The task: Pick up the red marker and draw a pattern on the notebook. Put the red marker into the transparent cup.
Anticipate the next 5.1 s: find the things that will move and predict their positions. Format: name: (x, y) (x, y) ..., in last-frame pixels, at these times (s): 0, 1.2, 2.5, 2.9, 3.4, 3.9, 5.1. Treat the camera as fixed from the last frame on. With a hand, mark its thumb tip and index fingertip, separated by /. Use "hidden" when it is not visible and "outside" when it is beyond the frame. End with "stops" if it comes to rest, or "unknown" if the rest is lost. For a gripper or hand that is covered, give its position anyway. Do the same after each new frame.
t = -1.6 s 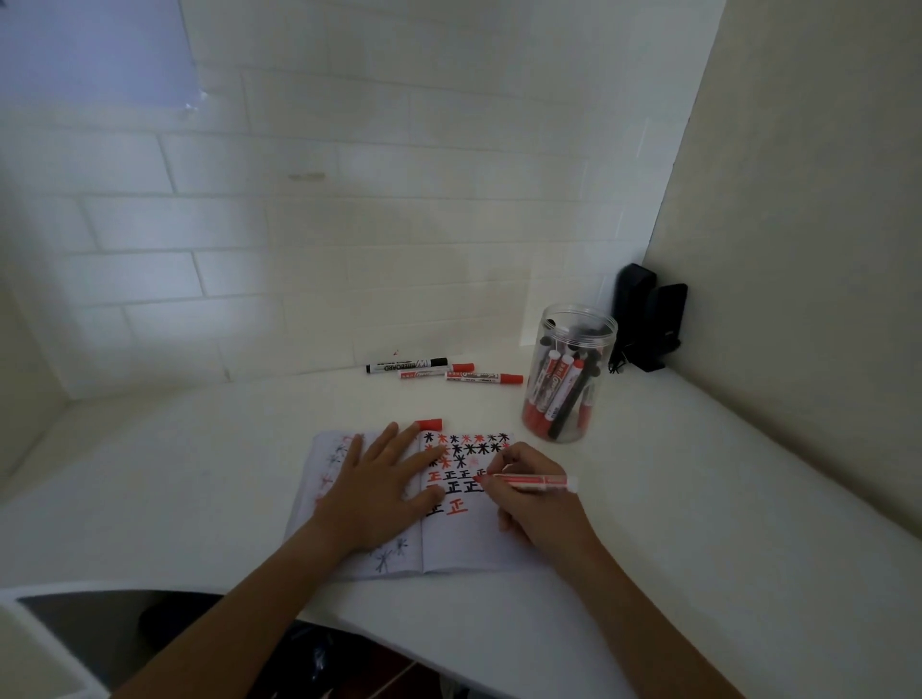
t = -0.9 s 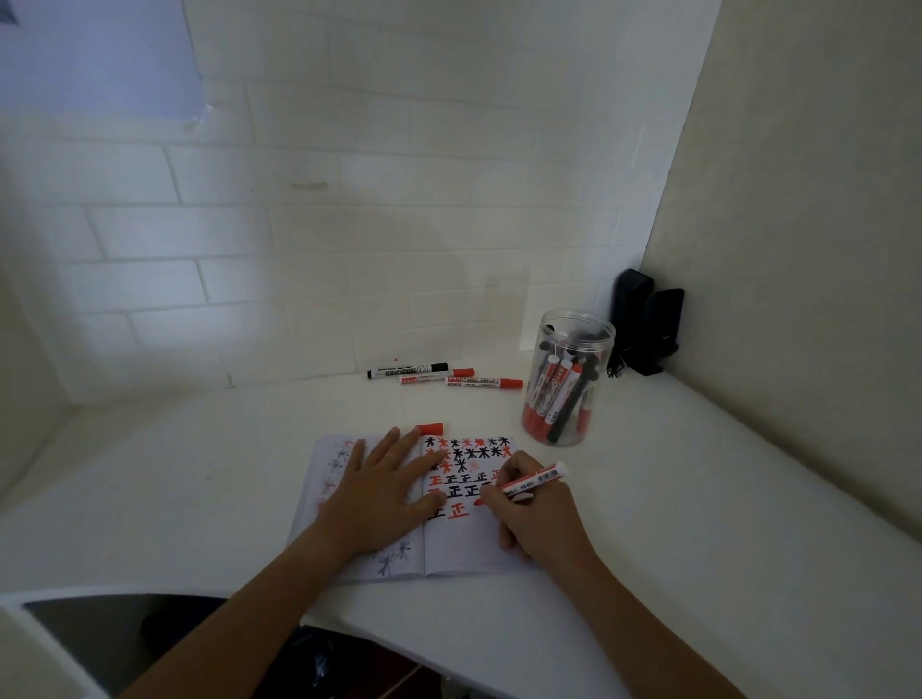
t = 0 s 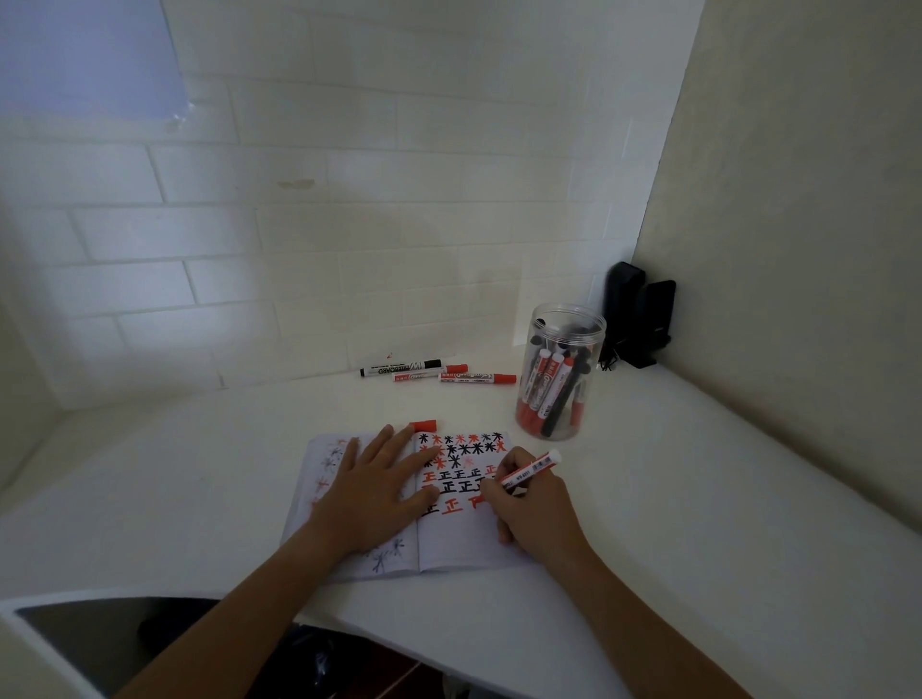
red marker: (523, 474) (524, 471) (504, 470) (496, 476) (486, 463) (476, 488) (570, 348)
red marker cap: (424, 425) (424, 425) (432, 458) (433, 461) (442, 462) (436, 479) hidden
left hand: (436, 486)/(434, 441) (435, 486)/(435, 441) (419, 460)/(428, 457) (424, 463)/(435, 457) (438, 461)/(445, 455) (438, 474)/(443, 469) (433, 466)/(438, 430)
right hand: (487, 481)/(502, 489) (490, 488)/(507, 491) (491, 456)/(489, 458) (484, 466)/(485, 472) (501, 450)/(494, 452) (466, 486)/(482, 487) (576, 305)/(582, 322)

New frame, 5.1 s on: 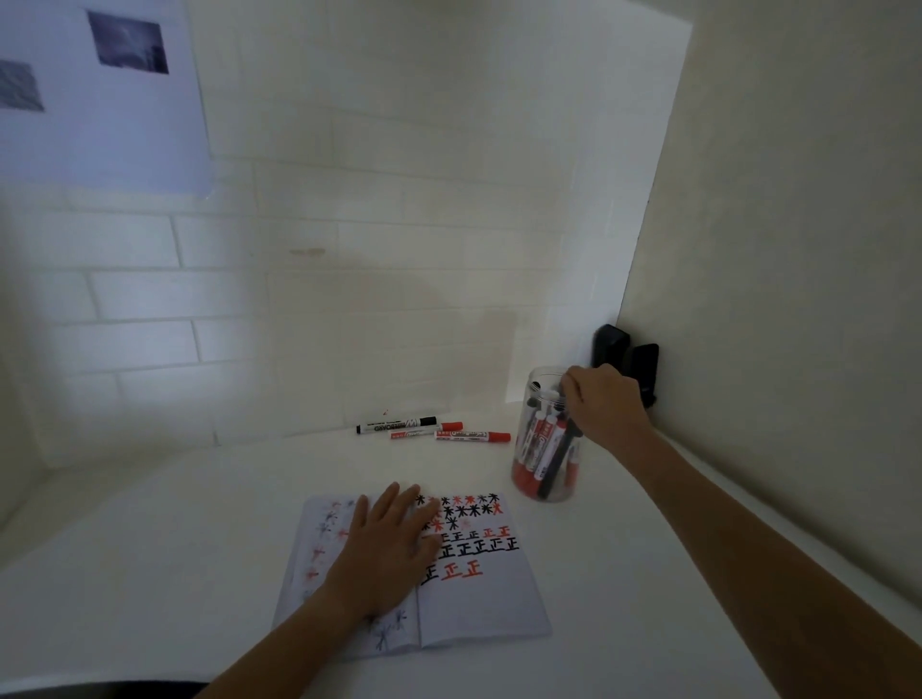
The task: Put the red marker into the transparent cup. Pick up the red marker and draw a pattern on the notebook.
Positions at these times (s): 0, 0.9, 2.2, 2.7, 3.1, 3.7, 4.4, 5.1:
red marker: (473, 435) (463, 436) (473, 529) (469, 540) (470, 543) (468, 543) (471, 547) (517, 468)
red marker cap: (498, 437) hidden (437, 528) hidden hidden hidden hidden (422, 521)
left hand: (434, 532)/(436, 491) (436, 531)/(436, 492) (438, 520)/(433, 536) (438, 524)/(437, 538) (439, 526)/(431, 545) (439, 528)/(429, 544) (438, 530)/(429, 543) (431, 526)/(428, 513)
right hand: (570, 371)/(576, 386) (470, 440)/(467, 415) (472, 519)/(472, 517) (448, 539)/(432, 516) (443, 546)/(447, 533) (438, 545)/(453, 532) (439, 551)/(457, 533) (498, 483)/(491, 481)

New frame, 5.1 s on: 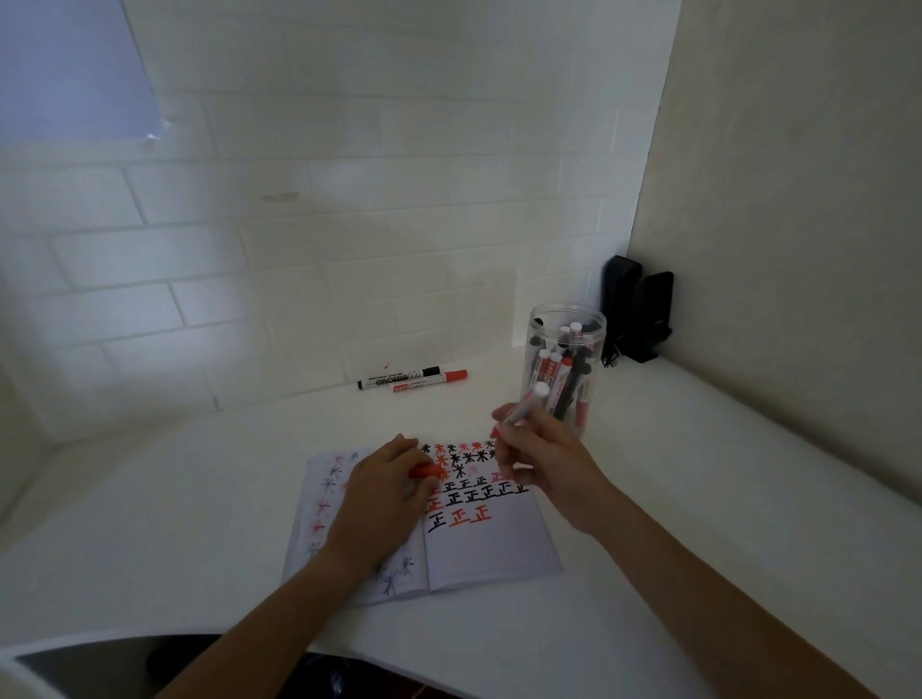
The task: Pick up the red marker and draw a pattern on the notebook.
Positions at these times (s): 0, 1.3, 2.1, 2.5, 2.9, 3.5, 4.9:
red marker: (520, 411) (543, 478) (548, 475) (540, 480) (541, 483) (542, 469) (491, 474)
red marker cap: (428, 470) (433, 476) (431, 476) (431, 476) (432, 475) (433, 469) (445, 477)
left hand: (437, 474)/(433, 462) (437, 477)/(439, 448) (436, 479)/(439, 447) (437, 478)/(440, 448) (438, 477)/(440, 447) (431, 473)/(439, 457) (443, 480)/(453, 460)
right hand: (501, 427)/(493, 426) (509, 486)/(523, 500) (515, 486)/(527, 500) (509, 489)/(523, 501) (507, 497)/(528, 504) (501, 464)/(518, 465) (502, 467)/(509, 468)

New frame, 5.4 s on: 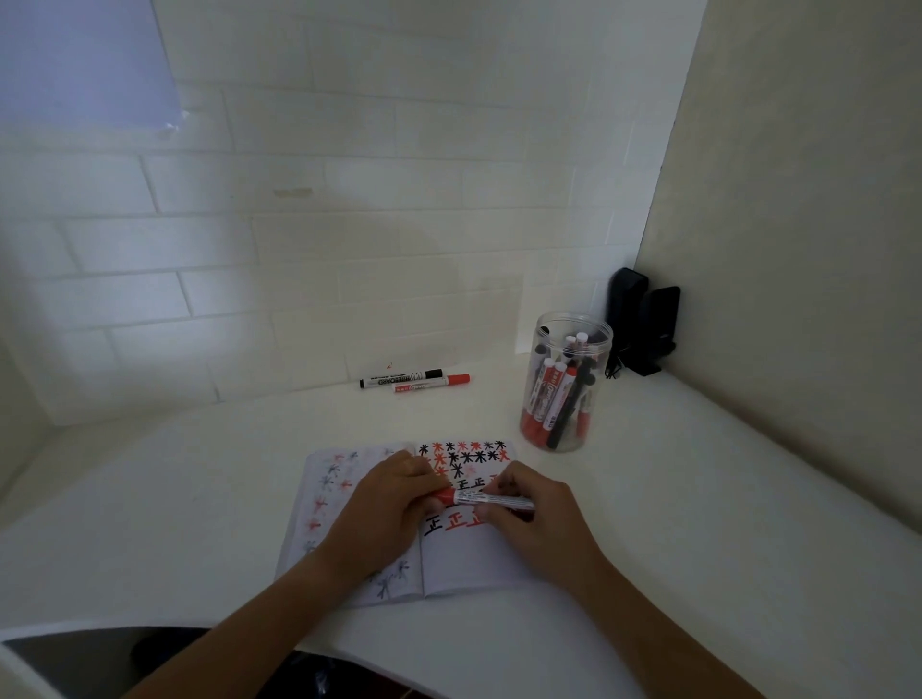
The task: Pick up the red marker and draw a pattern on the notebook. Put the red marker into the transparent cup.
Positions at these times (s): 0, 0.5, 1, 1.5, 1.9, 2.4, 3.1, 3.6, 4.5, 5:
red marker: (484, 499) (492, 460) (595, 296) (562, 347) hidden hidden hidden hidden hidden hidden
red marker: (432, 383) (432, 383) (432, 383) (432, 383) (432, 383) (440, 396) (469, 456) (486, 454) (515, 452) (542, 473)
red marker cap: (444, 496) (451, 476) (570, 319) hidden hidden hidden hidden hidden hidden hidden
red marker cap: (458, 379) (458, 379) (458, 379) (458, 379) hidden hidden (429, 466) (422, 465) (411, 462) (414, 460)
left hand: (446, 489)/(450, 482) (451, 480)/(447, 439) (434, 476)/(435, 440) (429, 470)/(435, 437) (428, 469)/(438, 437) (425, 470)/(434, 439) (435, 466)/(440, 464) (440, 475)/(438, 488) (433, 479)/(430, 437) (436, 483)/(432, 445)
right hand: (480, 509)/(495, 505) (518, 452)/(523, 442) (617, 276)/(623, 250) (556, 324)/(558, 327) (443, 375)/(433, 362) (457, 389)/(455, 387) (491, 442)/(479, 453) (441, 498)/(442, 481) (524, 452)/(505, 422) (510, 466)/(504, 462)

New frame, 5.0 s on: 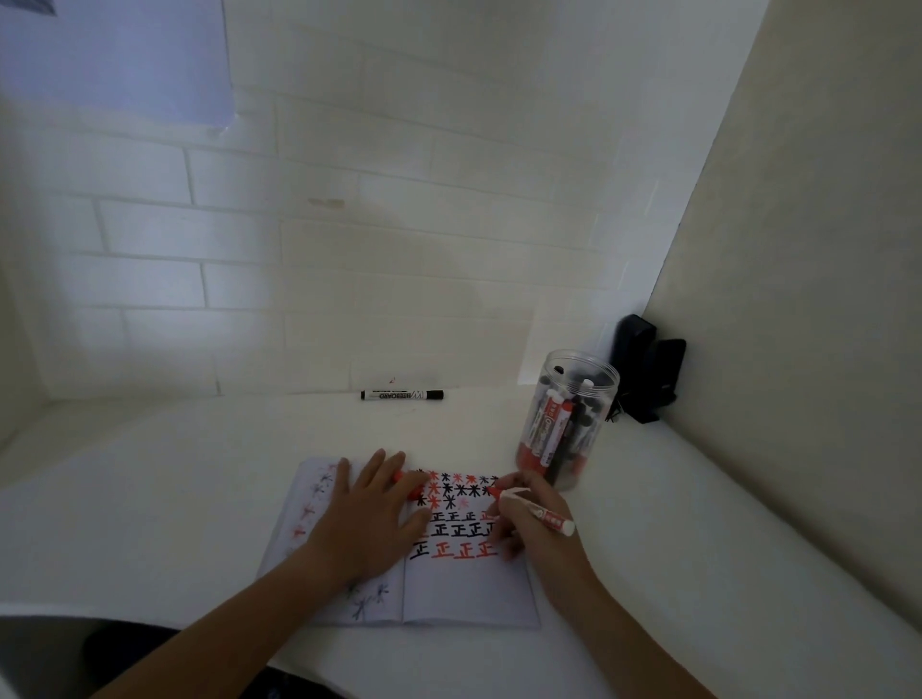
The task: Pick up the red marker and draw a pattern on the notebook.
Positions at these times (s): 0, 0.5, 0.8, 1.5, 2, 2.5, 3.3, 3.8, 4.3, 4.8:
red marker: (534, 510) (562, 522) (556, 522) (555, 523) (559, 524) (553, 526) (559, 522) (514, 532) (500, 529) (469, 522)
red marker cap: (408, 480) (417, 487) (417, 486) (416, 488) (416, 489) (415, 489) (416, 486) (424, 502) (432, 517) (435, 512)
left hand: (428, 507)/(427, 466) (429, 504)/(426, 467) (425, 504)/(425, 468) (424, 502)/(425, 468) (425, 503)/(424, 468) (424, 504)/(425, 469) (409, 491)/(423, 469) (425, 511)/(437, 490) (439, 523)/(448, 505) (438, 512)/(446, 495)
right hand: (504, 498)/(498, 494) (524, 522)/(538, 541) (518, 524)/(535, 541) (519, 531)/(535, 545) (525, 527)/(540, 543) (517, 533)/(536, 546) (526, 531)/(551, 542) (483, 525)/(479, 523) (477, 523)/(486, 525) (497, 518)/(492, 520)

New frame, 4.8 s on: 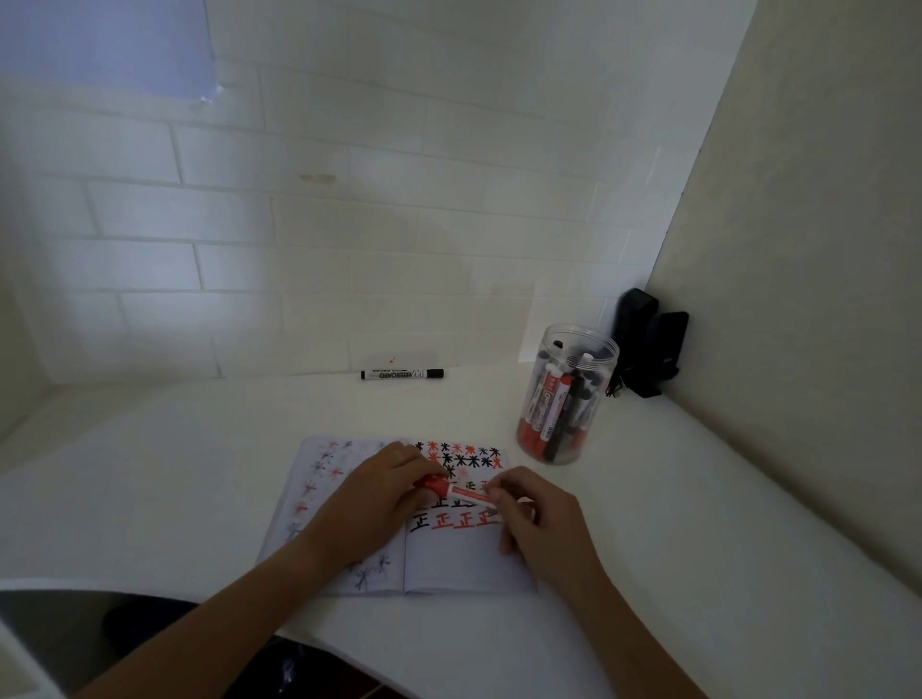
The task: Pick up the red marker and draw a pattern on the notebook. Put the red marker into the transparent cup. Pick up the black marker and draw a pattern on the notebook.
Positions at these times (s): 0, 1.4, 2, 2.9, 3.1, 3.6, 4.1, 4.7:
red marker: (468, 494) (590, 334) (564, 360) hidden hidden hidden hidden hidden
black marker: (402, 373) (402, 373) (402, 373) (404, 386) (420, 407) (458, 464) (446, 493) hidden
red marker cap: (435, 486) (545, 349) hidden hidden hidden hidden hidden hidden
left hand: (438, 486)/(446, 469) (420, 474)/(425, 435) (422, 474)/(425, 436) (422, 470)/(425, 440) (420, 472)/(424, 435) (421, 466)/(413, 466) (435, 473)/(434, 483) (421, 463)/(423, 484)
right hand: (497, 490)/(491, 492) (635, 320)/(637, 307) (560, 323)/(569, 327) (415, 382)/(414, 379) (428, 401)/(430, 398) (456, 461)/(455, 463) (434, 507)/(438, 493) (417, 512)/(425, 499)

